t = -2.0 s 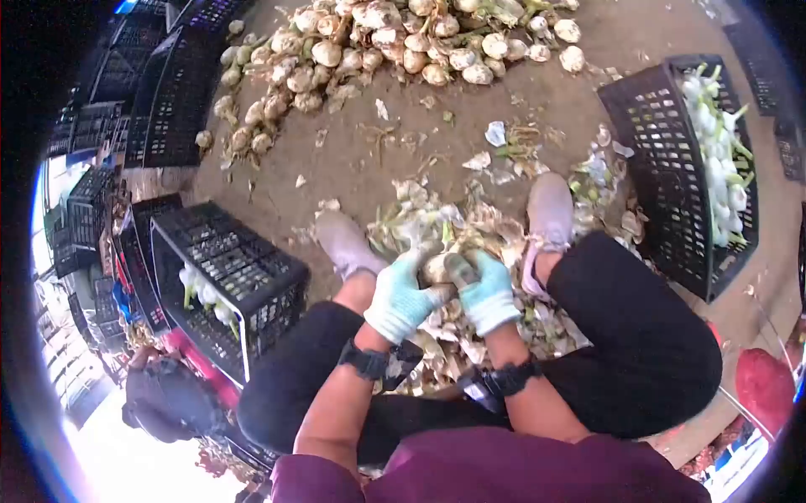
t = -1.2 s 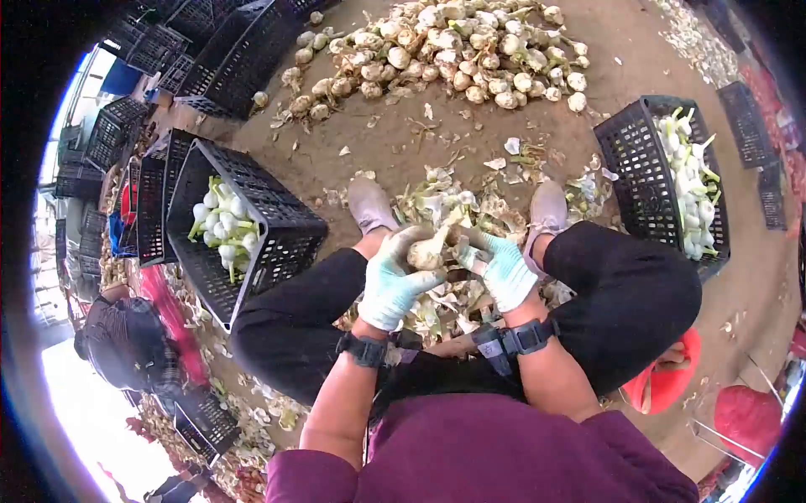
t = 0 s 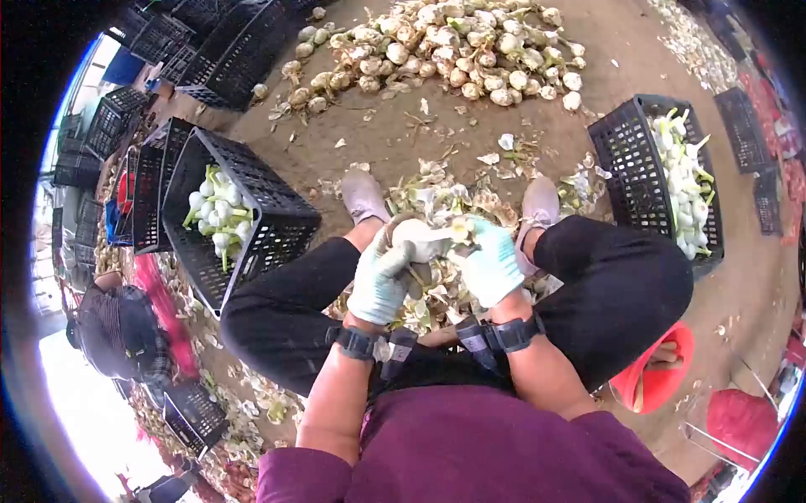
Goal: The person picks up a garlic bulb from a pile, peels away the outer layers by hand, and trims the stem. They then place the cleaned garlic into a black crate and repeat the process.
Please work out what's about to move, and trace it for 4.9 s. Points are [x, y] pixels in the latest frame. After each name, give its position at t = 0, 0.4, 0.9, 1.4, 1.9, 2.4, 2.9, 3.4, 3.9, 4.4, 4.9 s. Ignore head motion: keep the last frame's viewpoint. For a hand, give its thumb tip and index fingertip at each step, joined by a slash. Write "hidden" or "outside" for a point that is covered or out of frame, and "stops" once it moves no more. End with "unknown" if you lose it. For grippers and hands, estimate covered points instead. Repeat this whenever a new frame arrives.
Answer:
garlic bulb: [414, 239] [404, 236] [412, 256] [415, 256] [425, 254] [423, 234] [438, 227] [417, 207] hidden hidden hidden
garlic bulb: hidden hidden hidden hidden hidden hidden hidden hidden hidden [387, 93] [446, 225]
left hand: [404, 236]/[417, 221] [397, 245]/[404, 226] [412, 266]/[412, 237] [408, 261]/[413, 238] [416, 271]/[424, 234] [420, 239]/[417, 211] [435, 220]/[423, 213] [393, 187]/[417, 183] [441, 100]/[436, 97] [391, 94]/[377, 88] [457, 240]/[449, 195]
right hand: [446, 252]/[449, 230] [458, 241]/[459, 229] [441, 256]/[437, 224] [445, 256]/[441, 235] [479, 228]/[479, 219] [451, 251]/[452, 239] [450, 250]/[459, 240] [490, 218]/[494, 200] [474, 208]/[467, 196] [469, 201]/[468, 185] [455, 213]/[456, 221]

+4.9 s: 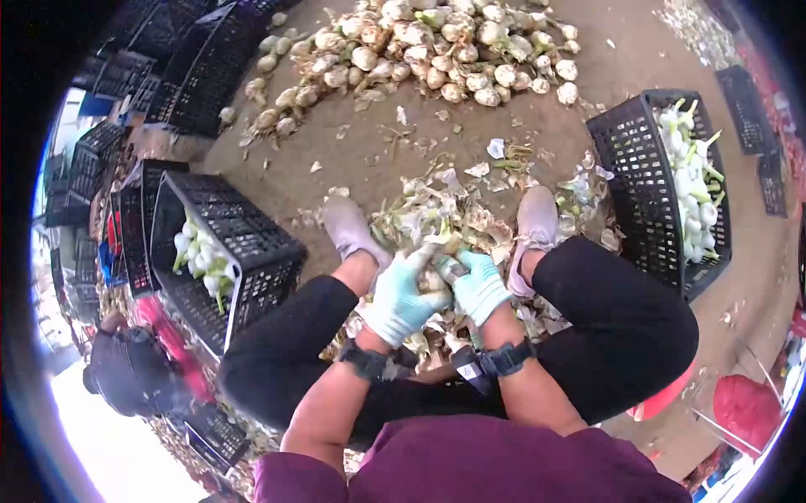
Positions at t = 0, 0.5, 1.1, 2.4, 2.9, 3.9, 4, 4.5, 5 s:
garlic bulb: [429, 275] [399, 318] [398, 325] [386, 319] [386, 344] [383, 321] [392, 330] [379, 324] [386, 334]
left hand: [443, 293]/[430, 242] [372, 328]/[410, 285] [400, 352]/[399, 305] [392, 340]/[372, 289] [379, 368]/[385, 313] [398, 344]/[377, 295] [390, 351]/[382, 301] [368, 328]/[373, 293] [372, 331]/[384, 302]
right hand: [439, 260]/[441, 264] [450, 293]/[447, 276] [430, 298]/[432, 285] [434, 318]/[427, 308] [465, 267]/[467, 258] [422, 318]/[420, 304] [445, 286]/[442, 272] [412, 328]/[405, 306] [412, 333]/[405, 311]

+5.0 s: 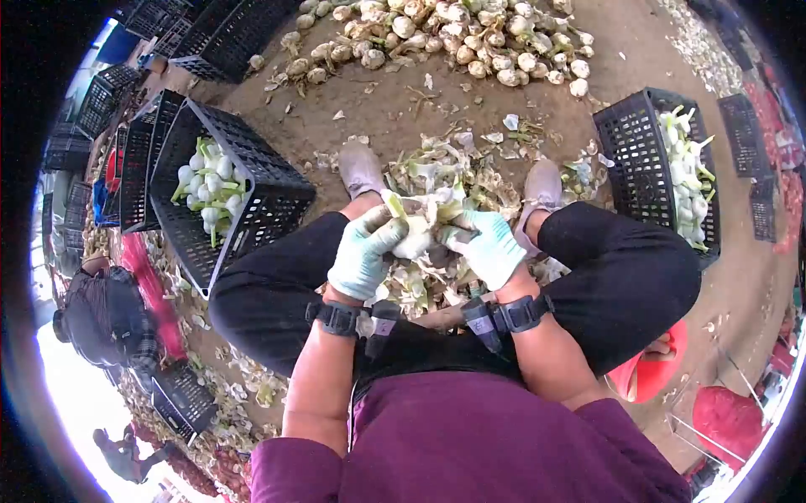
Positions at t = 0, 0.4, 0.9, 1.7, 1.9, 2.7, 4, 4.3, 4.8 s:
garlic bulb: [412, 236] [415, 225] [394, 225] [399, 226] [408, 232] [283, 197] hidden hidden hidden
left hand: [402, 223]/[413, 205] [427, 224]/[424, 204] [392, 212]/[400, 198] [403, 221]/[408, 210] [409, 231]/[414, 219] [244, 200]/[270, 174] [296, 278]/[284, 267] [414, 238]/[417, 220] [329, 385]/[312, 359]
right hand: [440, 235]/[433, 217] [443, 229]/[440, 201] [426, 243]/[436, 205] [423, 231]/[433, 200] [440, 229]/[435, 206] [421, 232]/[427, 217] [471, 395]/[471, 372] [650, 300]/[671, 261] [605, 212]/[606, 159]

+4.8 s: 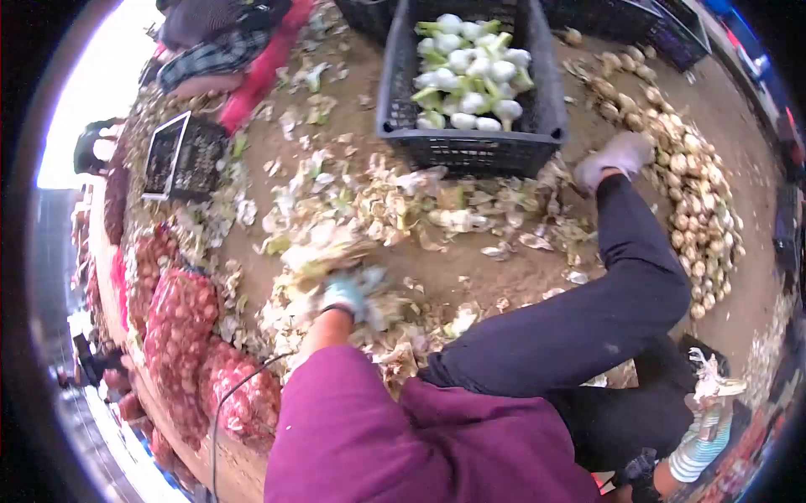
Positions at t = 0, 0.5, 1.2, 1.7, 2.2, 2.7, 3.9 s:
unpeeled garlic bulb: hidden hidden [744, 255] [744, 255] [742, 249] [717, 255] hidden
left hand: [374, 316]/[379, 278] [347, 297]/[347, 266] [693, 151]/[691, 136] [739, 251]/[744, 238] [726, 239]/[734, 232] [718, 248]/[720, 256] [661, 383]/[696, 324]
right hand: [715, 410]/[726, 390] [733, 438]/[740, 426] [737, 314]/[740, 312] [733, 290]/[735, 298] [735, 247]/[743, 253] [711, 255]/[717, 259] [685, 355]/[684, 351]

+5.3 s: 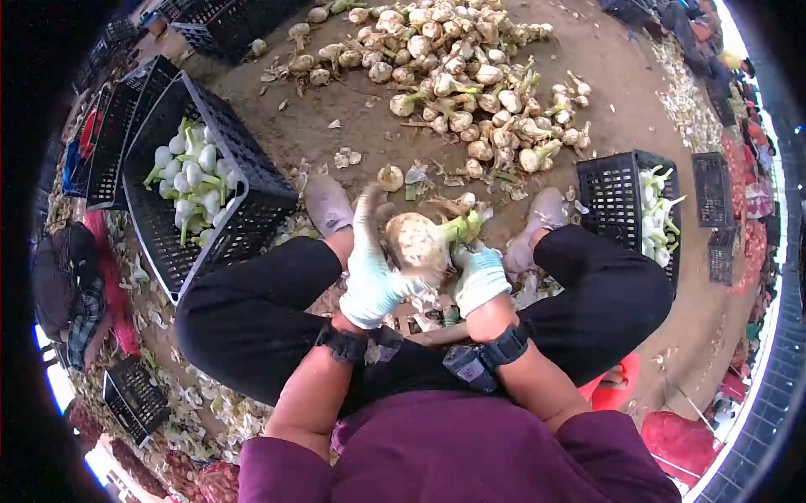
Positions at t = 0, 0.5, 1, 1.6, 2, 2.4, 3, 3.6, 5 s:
large garlic bulb with thick green stem: [417, 243] [422, 232] [394, 225] [395, 252] [408, 261] [412, 251] [403, 253] [396, 248] [392, 260]
left hand: [443, 276]/[377, 187] [427, 237]/[416, 203] [381, 246]/[378, 195] [370, 261]/[392, 222] [390, 269]/[407, 232] [417, 269]/[405, 210] [403, 236]/[401, 221] [390, 237]/[381, 218] [364, 220]/[382, 223]
right hand: [459, 267]/[452, 254] [466, 259]/[447, 241] [483, 227]/[465, 208] [465, 244]/[464, 213] [450, 266]/[445, 241] [444, 262]/[450, 253] [427, 259]/[425, 234] [429, 256]/[432, 246] [415, 266]/[421, 255]

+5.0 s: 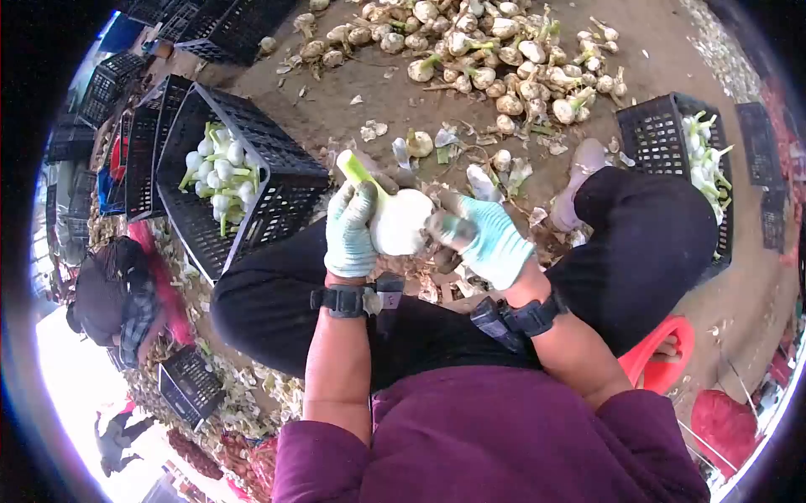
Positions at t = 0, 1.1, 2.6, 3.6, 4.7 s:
large garlic bulb with thick green stem: [402, 221] [402, 226] [407, 223] [204, 202] [235, 172]
small garlic bulb: [419, 143] [419, 143] [419, 143] [419, 143] [471, 194]
left hand: [363, 183]/[388, 184] [355, 183]/[387, 178] [387, 187]/[405, 184] [215, 225]/[229, 177] [486, 208]/[474, 156]
right hand: [426, 225]/[436, 214] [446, 224]/[456, 202] [430, 222]/[436, 203] [454, 222]/[447, 197] [479, 179]/[481, 174]

